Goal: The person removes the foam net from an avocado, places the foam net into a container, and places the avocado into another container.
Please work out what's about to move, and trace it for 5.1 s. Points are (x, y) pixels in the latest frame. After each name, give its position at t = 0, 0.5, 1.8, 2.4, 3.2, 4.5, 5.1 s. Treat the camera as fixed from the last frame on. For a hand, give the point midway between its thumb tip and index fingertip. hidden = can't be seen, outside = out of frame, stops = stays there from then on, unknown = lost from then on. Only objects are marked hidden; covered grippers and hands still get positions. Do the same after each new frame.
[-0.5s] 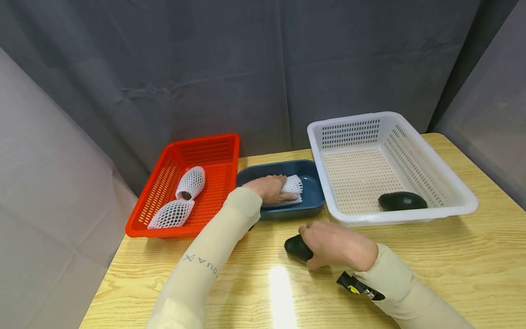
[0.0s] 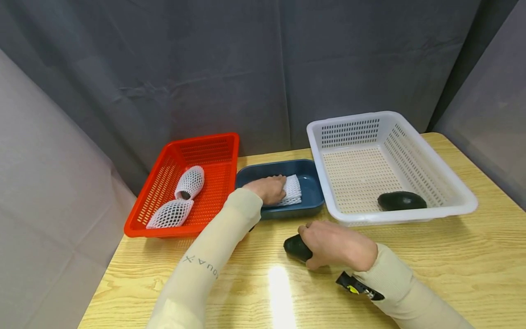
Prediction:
white foam net sleeve: (288, 186) (288, 187) (281, 188) (279, 190) (271, 193) stops
left hand: (293, 184) (293, 183) (287, 181) (289, 184) (290, 194) (286, 212) (287, 218)
right hand: (316, 251) (316, 252) (314, 251) (313, 251) (315, 250) (308, 244) (304, 240)

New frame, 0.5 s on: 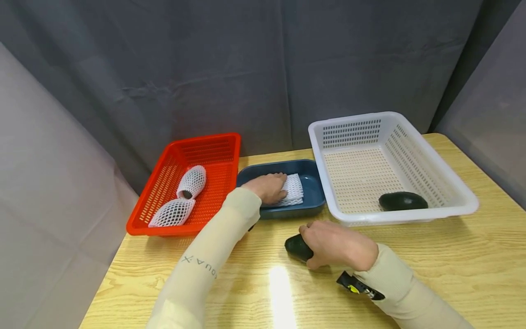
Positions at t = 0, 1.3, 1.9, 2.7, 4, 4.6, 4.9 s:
white foam net sleeve: (289, 186) (282, 187) (281, 189) (272, 192) stops
dark green avocado: (302, 248) (302, 247) (303, 247) (304, 246) (300, 242) (299, 239) (299, 236)
left hand: (294, 183) (289, 181) (290, 183) (291, 194) (287, 212) (288, 217) (289, 216)
right hand: (316, 251) (315, 251) (314, 250) (315, 249) (309, 244) (305, 240) (305, 235)

